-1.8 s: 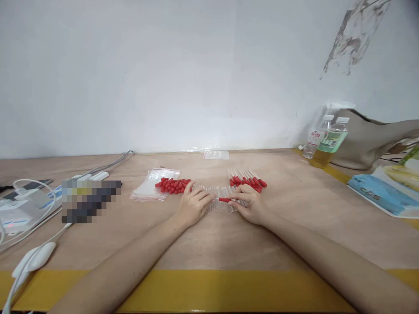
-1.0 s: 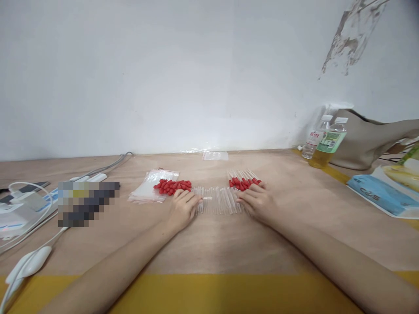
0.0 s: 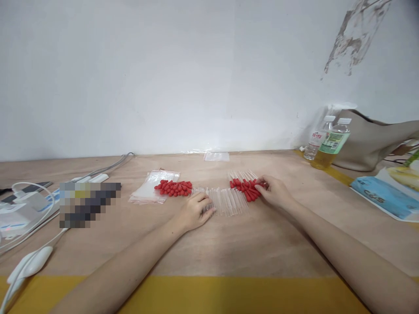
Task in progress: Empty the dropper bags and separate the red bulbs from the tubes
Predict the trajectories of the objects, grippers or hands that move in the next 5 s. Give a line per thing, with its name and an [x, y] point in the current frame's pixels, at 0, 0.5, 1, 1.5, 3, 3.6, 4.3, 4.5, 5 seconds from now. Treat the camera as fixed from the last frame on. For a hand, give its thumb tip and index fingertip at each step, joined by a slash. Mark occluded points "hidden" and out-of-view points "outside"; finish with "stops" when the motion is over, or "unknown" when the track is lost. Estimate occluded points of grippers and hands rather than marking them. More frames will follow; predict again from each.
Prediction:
clear dropper with red bulb: hidden [256, 181] [259, 179] [223, 200] [207, 190] hidden hidden hidden hidden
clear dropper with red bulb: hidden hidden hidden hidden hidden hidden [264, 174] [251, 180] [220, 205]
left hand: [214, 208]/[214, 205] [204, 198]/[210, 195] [202, 197]/[208, 192] [212, 199]/[218, 191] [204, 194]/[213, 187] [218, 214]/[218, 196] [214, 208]/[216, 196] [210, 200]/[214, 186] [216, 206]/[218, 206]
right hand: [257, 185]/[256, 185] [253, 182]/[254, 182] [257, 180]/[258, 185] [232, 197]/[232, 200] [267, 174]/[264, 169] [269, 178]/[269, 182] [266, 175]/[267, 179] [248, 184]/[247, 180] [223, 210]/[221, 205]

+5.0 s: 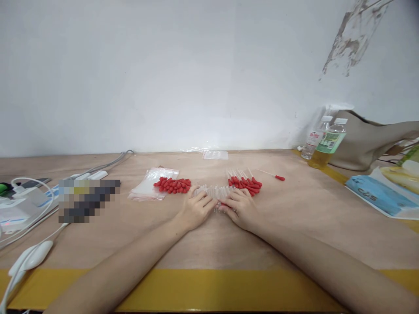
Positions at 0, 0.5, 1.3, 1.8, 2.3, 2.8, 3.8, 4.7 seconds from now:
clear dropper with red bulb: [219, 202] [219, 207] [206, 192] hidden hidden hidden hidden hidden
clear dropper with red bulb: [275, 176] [275, 176] [275, 176] [275, 176] [274, 175] [271, 171] [218, 207] [204, 191]
left hand: [214, 203]/[216, 203] [215, 206]/[214, 208] [201, 194]/[204, 196] [205, 194]/[212, 191] [217, 213]/[218, 194] [208, 210]/[214, 196] [213, 206]/[211, 209] [204, 194]/[212, 189]
right hand: [221, 207]/[220, 202] [226, 208]/[222, 206] [249, 182]/[245, 178] [248, 188]/[250, 189] [274, 177]/[276, 175] [270, 171]/[268, 169] [225, 207]/[223, 206] [258, 178]/[256, 172]

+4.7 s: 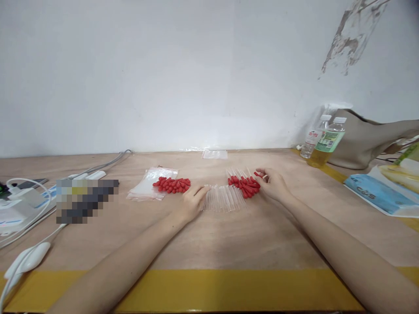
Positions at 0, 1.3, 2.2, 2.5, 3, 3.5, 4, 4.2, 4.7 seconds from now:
clear dropper with red bulb: hidden [252, 173] [222, 206] [198, 194] [205, 189] hidden hidden hidden hidden
clear dropper with red bulb: hidden hidden hidden hidden hidden hidden hidden [246, 173] [252, 166]
left hand: [203, 194]/[211, 189] [214, 210]/[219, 200] [220, 207]/[219, 208] [198, 196]/[201, 197] [204, 192]/[213, 186] [216, 211]/[220, 196] [213, 204]/[218, 196] [212, 205]/[217, 197] [210, 201]/[217, 189]
right hand: [257, 177]/[256, 171] [251, 173]/[254, 177] [227, 209]/[226, 207] [243, 199]/[239, 197] [260, 175]/[261, 171] [258, 175]/[258, 178] [243, 177]/[251, 179] [244, 175]/[250, 179] [249, 165]/[249, 166]

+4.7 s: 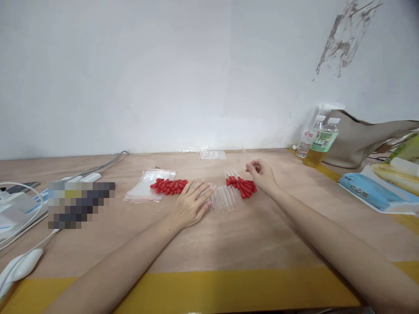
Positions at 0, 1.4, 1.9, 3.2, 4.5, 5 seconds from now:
clear dropper with red bulb: [249, 167] [220, 213] [205, 189] hidden hidden hidden
clear dropper with red bulb: hidden hidden hidden [235, 173] [225, 201] [225, 202]
left hand: [209, 202]/[215, 190] [216, 213]/[213, 216] [203, 192]/[209, 189] [216, 201]/[217, 194] [221, 205]/[222, 204] [221, 207]/[221, 209]
right hand: [247, 165]/[247, 167] [231, 214]/[222, 212] [253, 170]/[251, 168] [229, 178]/[237, 179] [229, 207]/[223, 204] [231, 208]/[224, 206]

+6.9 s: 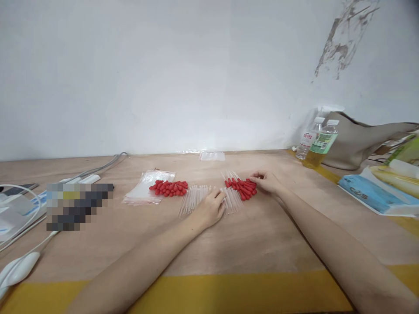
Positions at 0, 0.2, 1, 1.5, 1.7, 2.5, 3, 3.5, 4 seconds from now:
clear dropper with red bulb: hidden hidden hidden [242, 175] [241, 166] [224, 204] [226, 208] [211, 183] hidden
left hand: [224, 201]/[228, 199] [232, 214]/[229, 196] [227, 215]/[226, 198] [225, 213]/[226, 198] [224, 211]/[226, 195] [222, 205]/[224, 205] [221, 209]/[221, 209] [207, 192]/[212, 185] [225, 210]/[225, 191]
right hand: [249, 178]/[249, 179] [251, 175]/[250, 179] [237, 180]/[243, 180] [241, 176]/[244, 179] [242, 168]/[244, 174] [228, 207]/[227, 205] [235, 209]/[230, 206] [264, 176]/[262, 167] [257, 179]/[257, 177]

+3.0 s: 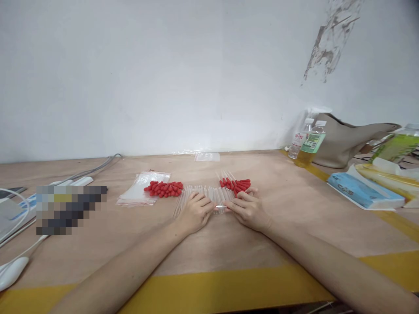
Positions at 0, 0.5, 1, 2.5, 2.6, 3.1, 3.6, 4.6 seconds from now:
clear dropper with red bulb: [220, 207] [206, 183] hidden hidden hidden hidden hidden hidden
clear dropper with red bulb: hidden hidden hidden [225, 163] [225, 172] [223, 204] [223, 204] [205, 191]
left hand: [215, 208]/[216, 209] [201, 192]/[207, 185] [219, 209]/[219, 190] [208, 198]/[206, 181] [207, 197]/[206, 179] [220, 207]/[221, 205] [218, 209]/[219, 211] [205, 194]/[208, 190]
right hand: [229, 208]/[224, 205] [257, 176]/[255, 167] [251, 178]/[250, 177] [228, 168]/[230, 172] [228, 176]/[229, 172] [225, 208]/[222, 201] [231, 209]/[225, 208] [253, 183]/[251, 180]

